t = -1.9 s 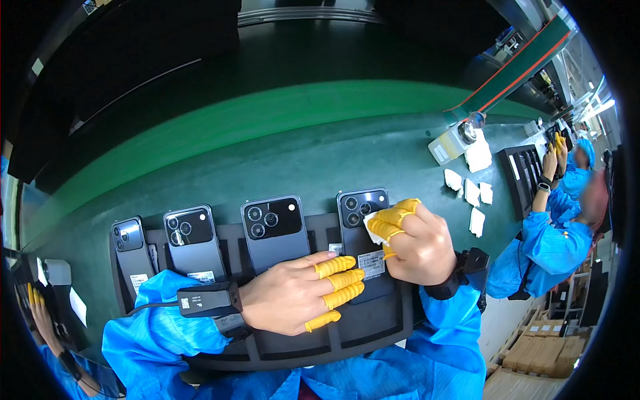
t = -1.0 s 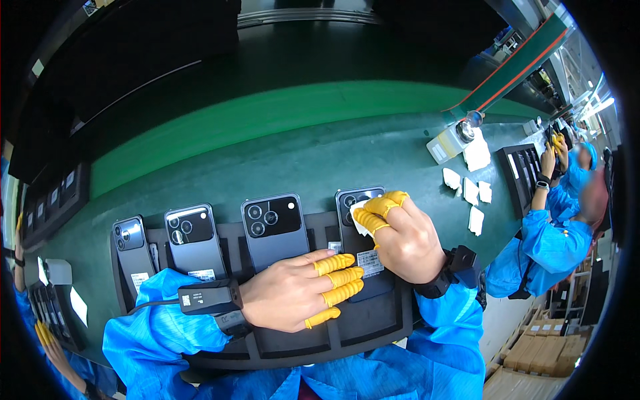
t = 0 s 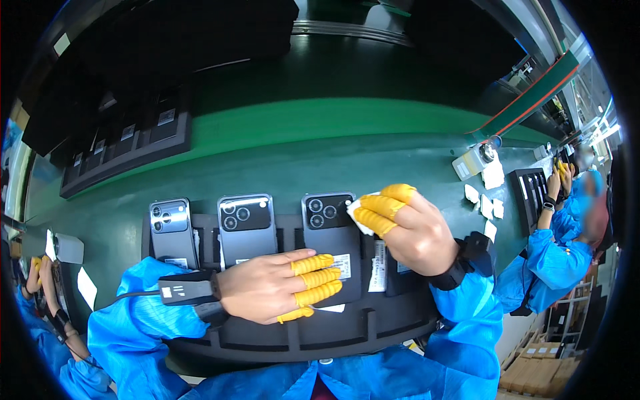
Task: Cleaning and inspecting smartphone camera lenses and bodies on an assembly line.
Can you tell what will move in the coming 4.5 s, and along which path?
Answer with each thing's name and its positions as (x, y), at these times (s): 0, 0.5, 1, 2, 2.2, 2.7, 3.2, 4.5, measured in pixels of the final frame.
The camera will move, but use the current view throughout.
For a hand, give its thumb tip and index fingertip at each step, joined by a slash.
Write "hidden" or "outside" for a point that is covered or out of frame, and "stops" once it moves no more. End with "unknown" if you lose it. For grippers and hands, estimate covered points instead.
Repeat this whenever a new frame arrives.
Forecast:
white cleaning wipe: (359, 214) (349, 217) (351, 225) (326, 222) (336, 232) (341, 226) (328, 254) (339, 229)
left hand: (310, 311)/(334, 284) (332, 314)/(359, 290) (319, 311)/(344, 288) (320, 309)/(344, 288) unknown
right hand: (380, 231)/(366, 209) (363, 243)/(357, 226) (366, 250)/(360, 235) (351, 258)/(338, 237) (354, 268)/(349, 253) (366, 242)/(355, 228) (354, 259)/(338, 247) (359, 243)/(348, 231)

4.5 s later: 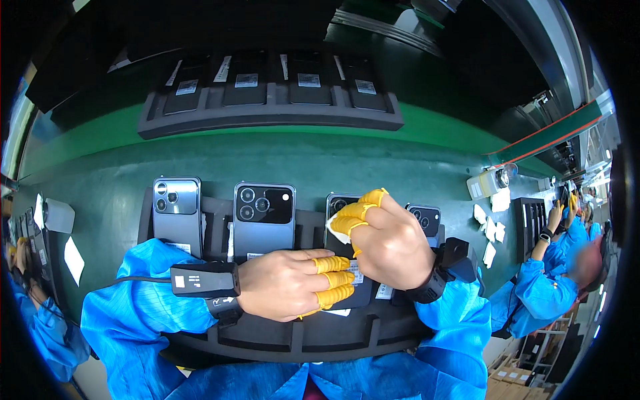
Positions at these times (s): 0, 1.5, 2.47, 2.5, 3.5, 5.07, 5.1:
white cleaning wipe: (338, 229) (374, 220) (373, 207) (370, 205) (362, 211) (327, 236) (324, 237)
left hand: (322, 306)/(348, 286) (325, 307)/(351, 289) (316, 306)/(342, 288) (316, 306)/(342, 288) (310, 305)/(338, 288) (297, 301)/(329, 286) (296, 301)/(329, 285)
right hand: (358, 243)/(347, 231) (388, 228)/(377, 216) (386, 224)/(376, 209) (386, 224)/(376, 207) (374, 235)/(371, 226) (340, 264)/(333, 236) (338, 264)/(331, 237)

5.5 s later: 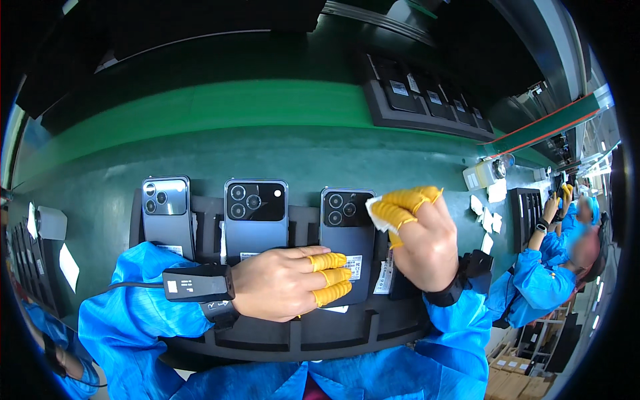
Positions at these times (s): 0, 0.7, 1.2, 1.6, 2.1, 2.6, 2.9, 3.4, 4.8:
white cleaning wipe: (377, 213) (366, 239) (386, 214) (359, 198) (379, 218) (368, 242) (397, 239) (386, 222) (328, 205)
black foam tray with four phones: (298, 276) (298, 276) (298, 276) (298, 276) (298, 276) (298, 276) (302, 274) (349, 262) (318, 248)
left hand: (315, 302)/(344, 283) (311, 299)/(341, 282) (312, 298)/(341, 279) (315, 297)/(343, 279) (314, 295)/(344, 277) (315, 294)/(344, 277) (326, 293)/(353, 277) (365, 291)/(381, 269) (295, 296)/(346, 262)
right hand: (395, 234)/(383, 211) (386, 254)/(374, 239) (404, 235)/(397, 218) (376, 221)/(372, 213) (398, 241)/(392, 227) (388, 262)/(378, 248) (417, 259)/(419, 259) (411, 246)/(397, 218) (352, 222)/(334, 200)

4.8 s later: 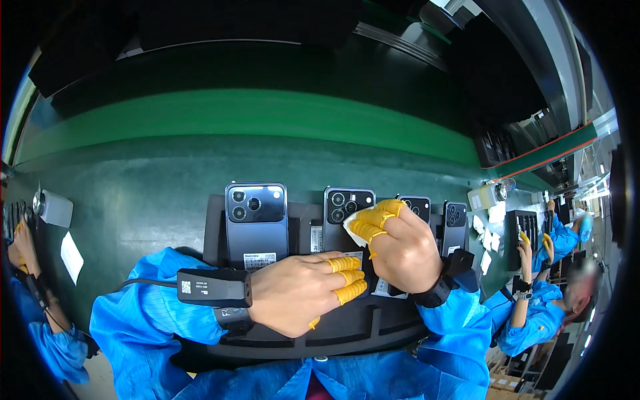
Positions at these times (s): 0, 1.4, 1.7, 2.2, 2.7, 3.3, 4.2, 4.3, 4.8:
white cleaning wipe: (354, 228) (334, 219) (332, 200) (299, 195) (351, 197) (312, 214) (342, 191) (335, 191) (323, 215)
left hand: (314, 312)/(365, 282) (305, 303)/(355, 272) (302, 304)/(345, 275) (295, 305)/(338, 276) (292, 307)/(340, 277) (298, 306)/(339, 277) (298, 303)/(348, 278) stops
right hand: (375, 246)/(360, 224) (357, 238)/(349, 226) (354, 216)/(345, 205) (318, 218)/(317, 208) (376, 217)/(366, 204) (332, 230)/(318, 212) (358, 212)/(353, 194) (350, 214)/(345, 197) (344, 227)/(334, 214)

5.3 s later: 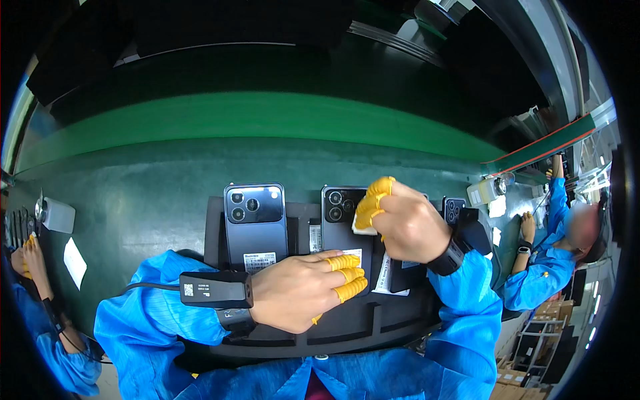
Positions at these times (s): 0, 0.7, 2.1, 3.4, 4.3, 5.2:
white cleaning wipe: (362, 224) (359, 193) (355, 234) (361, 220) (385, 246) (255, 202)
left hand: (316, 308)/(363, 281) (317, 309)/(366, 281) (323, 307)/(364, 278) (322, 307)/(371, 280) (323, 306)/(367, 281) (258, 295)/(290, 283)
right hand: (382, 230)/(370, 224) (375, 211)/(362, 196) (369, 259)/(360, 237) (376, 249)/(366, 228) (402, 263)/(392, 248) (285, 211)/(256, 200)

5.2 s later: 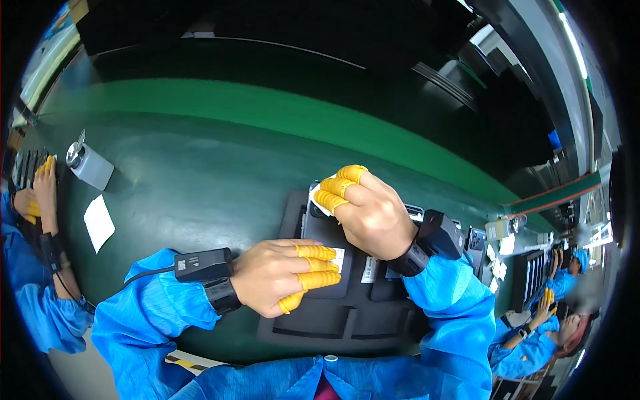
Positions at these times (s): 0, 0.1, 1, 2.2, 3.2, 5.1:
white cleaning wipe: (319, 198) (319, 200) (346, 216) (346, 212) (565, 59) hidden
right hand: (343, 212)/(322, 197) (334, 215)/(325, 203) (360, 237)/(348, 215) (358, 233)/(348, 217) (568, 65)/(557, 49) (357, 167)/(354, 157)

